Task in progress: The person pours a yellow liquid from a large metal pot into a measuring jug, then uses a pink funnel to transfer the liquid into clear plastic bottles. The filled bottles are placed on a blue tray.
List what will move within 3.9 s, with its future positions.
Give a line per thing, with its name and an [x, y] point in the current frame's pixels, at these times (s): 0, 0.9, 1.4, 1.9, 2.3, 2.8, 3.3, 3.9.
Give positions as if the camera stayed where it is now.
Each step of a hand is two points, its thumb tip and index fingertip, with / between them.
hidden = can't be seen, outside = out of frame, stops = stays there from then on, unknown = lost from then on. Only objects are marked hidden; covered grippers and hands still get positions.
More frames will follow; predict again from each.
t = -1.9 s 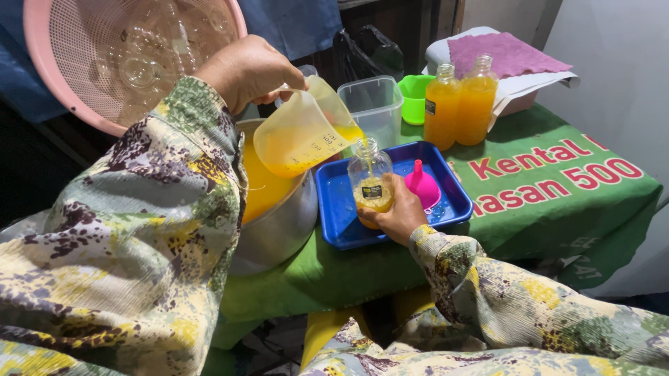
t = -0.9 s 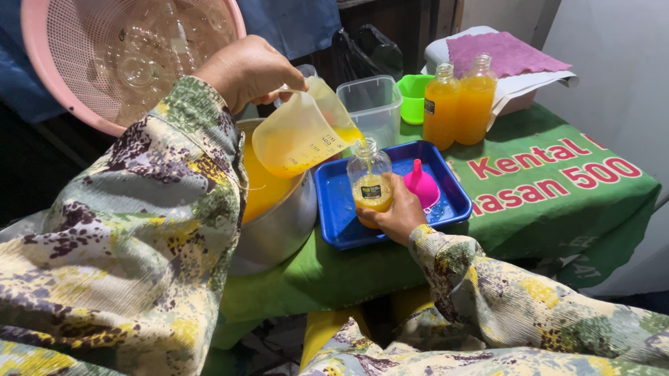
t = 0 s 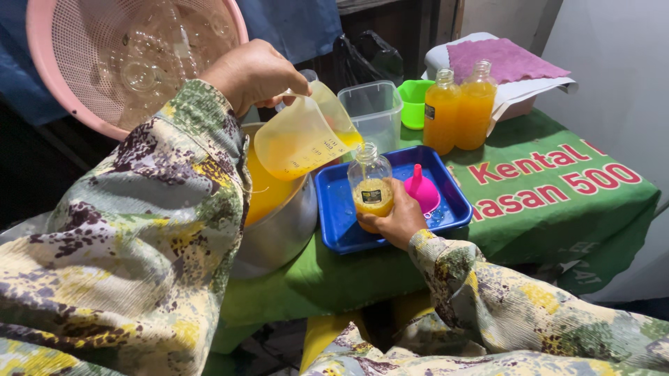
left hand: [305, 89]/[294, 96] [308, 92]/[298, 98] [309, 90]/[296, 98] [310, 91]/[298, 96] [310, 93]/[296, 99] [313, 92]/[295, 101] [299, 92]/[287, 103] [281, 98]/[277, 96]

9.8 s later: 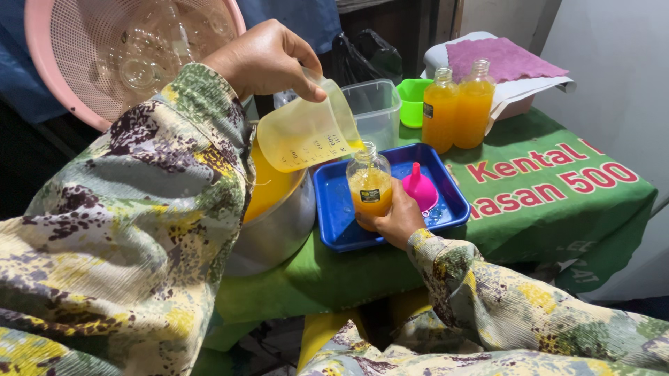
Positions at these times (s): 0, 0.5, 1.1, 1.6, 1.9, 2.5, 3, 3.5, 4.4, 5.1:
translucent plastic measuring jug: [307, 127] [306, 125] [310, 125] [310, 124] [311, 122] [313, 122] [315, 121] [319, 118] [336, 112] [312, 117]
left hand: [319, 97]/[317, 77] [321, 97]/[317, 78] [322, 94]/[320, 77] [322, 93]/[321, 75] [324, 92]/[323, 75] [327, 92]/[327, 71] [333, 91]/[333, 69] [338, 92]/[339, 70] [358, 92]/[361, 72] [308, 83]/[303, 69]

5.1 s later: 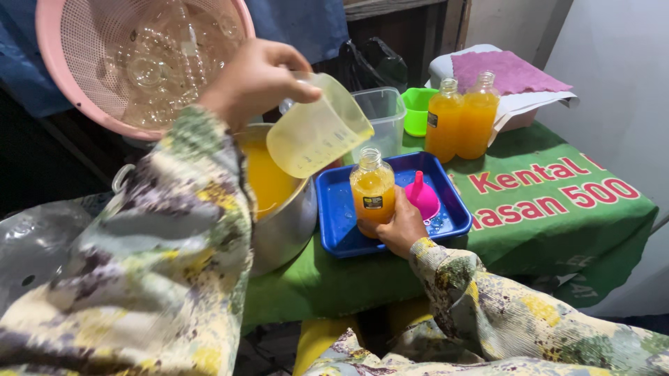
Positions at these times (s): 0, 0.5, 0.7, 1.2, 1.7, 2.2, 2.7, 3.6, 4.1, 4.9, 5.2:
translucent plastic measuring jug: [318, 126] [237, 146] [241, 171] [241, 188] [248, 171] [286, 141] [308, 142] [312, 139] [313, 137] stops
left hand: [315, 93]/[310, 80] [238, 139]/[219, 125] [245, 181]/[227, 162] [244, 190]/[240, 172] [238, 149]/[227, 142] [273, 105]/[268, 98] [308, 108]/[306, 96] [324, 105]/[319, 89] [331, 102]/[325, 84] stops

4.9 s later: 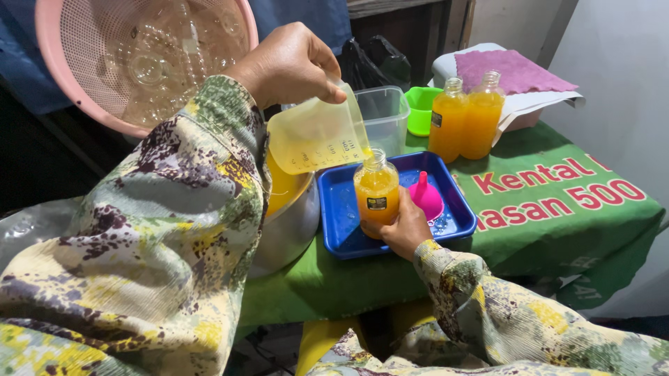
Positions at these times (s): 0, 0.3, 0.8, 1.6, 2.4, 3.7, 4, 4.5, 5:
right hand: [367, 222]/[390, 187] [364, 222]/[385, 189] [363, 223]/[385, 189] [364, 223]/[384, 189] [364, 224]/[385, 188] [367, 219]/[389, 186] [365, 220]/[388, 187] [370, 218]/[388, 182] [352, 199]/[382, 153]

